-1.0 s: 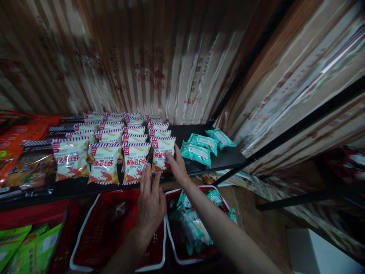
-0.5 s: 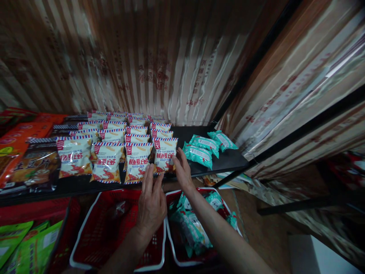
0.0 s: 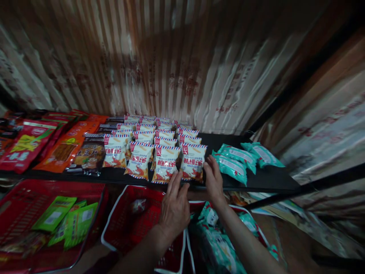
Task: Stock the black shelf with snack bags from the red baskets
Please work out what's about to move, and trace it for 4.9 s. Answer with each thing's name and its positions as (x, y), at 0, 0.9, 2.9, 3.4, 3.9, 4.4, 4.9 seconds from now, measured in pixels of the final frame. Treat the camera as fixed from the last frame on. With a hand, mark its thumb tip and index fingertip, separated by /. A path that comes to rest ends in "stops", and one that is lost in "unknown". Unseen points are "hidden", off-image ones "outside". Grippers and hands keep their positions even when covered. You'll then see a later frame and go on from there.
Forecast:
white shrimp snack bag with striped edges: (139, 205) (139, 205) hidden (155, 214) (182, 226) (187, 239) (191, 245)
left hand: (180, 196)/(189, 184) (172, 191)/(179, 185) unknown
right hand: (204, 162)/(209, 156) (205, 171)/(208, 163) (172, 230)/(167, 222) (177, 213)/(177, 214) (184, 224)/(181, 214) (190, 214)/(180, 218) (187, 214)/(178, 222)

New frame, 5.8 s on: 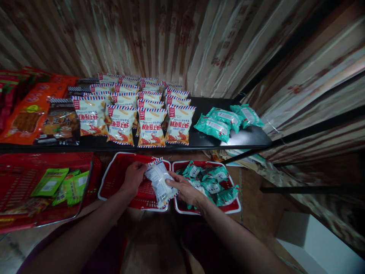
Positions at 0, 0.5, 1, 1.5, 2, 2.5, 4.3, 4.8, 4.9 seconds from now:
white shrimp snack bag with striped edges: (161, 183) (160, 179) (168, 181) (165, 178) (158, 176) (157, 174) (170, 174) (168, 181) (168, 181)
left hand: (147, 165)/(147, 167) (146, 165)/(144, 168) (156, 187)/(158, 193) (152, 190)/(151, 195) (141, 171)/(145, 173) unknown
right hand: (166, 181)/(162, 175) (167, 177)/(167, 175) (172, 170)/(172, 172) (172, 172)/(175, 166) (169, 178)/(170, 171) (163, 184)/(167, 179) (174, 181)/(176, 180) (176, 170)/(173, 176) (175, 171)/(174, 176)

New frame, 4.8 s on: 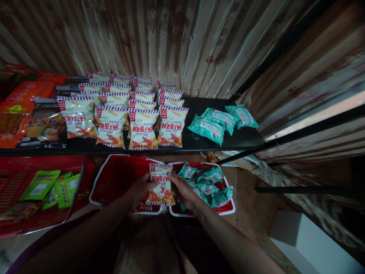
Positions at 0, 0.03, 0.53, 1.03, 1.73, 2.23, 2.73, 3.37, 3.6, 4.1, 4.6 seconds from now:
white shrimp snack bag with striped edges: (160, 184) (160, 184) (163, 178) (164, 177) (164, 176) (162, 177) (147, 173) (149, 173) (149, 173) (146, 176) (146, 182)
left hand: (162, 182)/(159, 177) (162, 182)/(159, 177) (161, 186)/(159, 181) (158, 183)/(158, 186) (156, 184)/(157, 187) (155, 179)/(154, 176) (148, 169)/(150, 171) (149, 173)/(146, 171) (148, 171)/(145, 169) unknown
right hand: (168, 173)/(166, 178) (168, 174)/(166, 179) (168, 169)/(168, 172) (169, 168)/(168, 171) (169, 167)/(169, 171) (166, 168)/(168, 172) (160, 175)/(161, 176) (159, 178)/(164, 178) (159, 182)/(159, 182) (151, 196)/(145, 196) (159, 181)/(159, 175)

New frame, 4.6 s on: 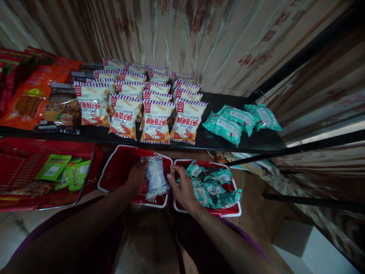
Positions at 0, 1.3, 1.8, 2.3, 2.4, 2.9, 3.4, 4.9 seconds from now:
white shrimp snack bag with striped edges: (155, 177) (157, 174) (156, 170) (157, 170) (157, 169) (157, 167) (165, 175) (163, 172)
right hand: (168, 176)/(168, 170) (164, 179)/(163, 172) (160, 182)/(163, 181) (161, 183)/(164, 179) (162, 182)/(165, 178) (165, 177)/(167, 176) (172, 169)/(172, 170) (167, 175)/(168, 164)

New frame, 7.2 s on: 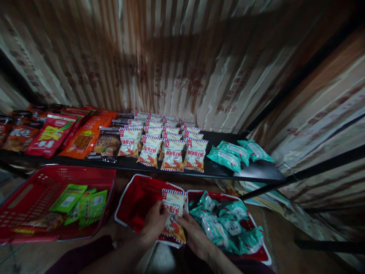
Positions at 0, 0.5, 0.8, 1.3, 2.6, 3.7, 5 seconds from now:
white shrimp snack bag with striped edges: (173, 215) (156, 179) (140, 165) (125, 148) (126, 147) (123, 150) (128, 148)
left hand: (170, 209)/(169, 206) (146, 184)/(146, 175) (130, 168)/(130, 161) (117, 155)/(114, 148) (119, 153)/(115, 146) (125, 154)/(116, 143) (126, 150)/(118, 141)
right hand: (176, 217)/(172, 209) (151, 194)/(155, 179) (134, 175)/(141, 162) (127, 159)/(133, 142) (131, 155)/(134, 145) (128, 147)/(127, 136) (136, 126)/(135, 130)

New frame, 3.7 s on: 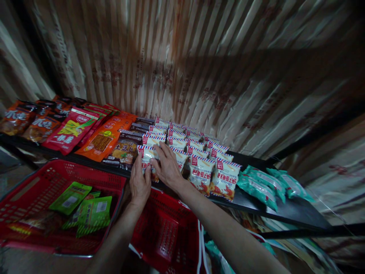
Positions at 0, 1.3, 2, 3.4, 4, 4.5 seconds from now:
white shrimp snack bag with striped edges: (148, 161) (152, 160) (152, 160) (152, 155) stops
left hand: (149, 167)/(141, 152) (150, 161)/(142, 150) (149, 160)/(143, 150) stops
right hand: (153, 159)/(153, 146) (161, 136)/(159, 139) (162, 128)/(158, 128) (163, 123)/(162, 124) (155, 122)/(153, 125) (155, 145)/(155, 145)

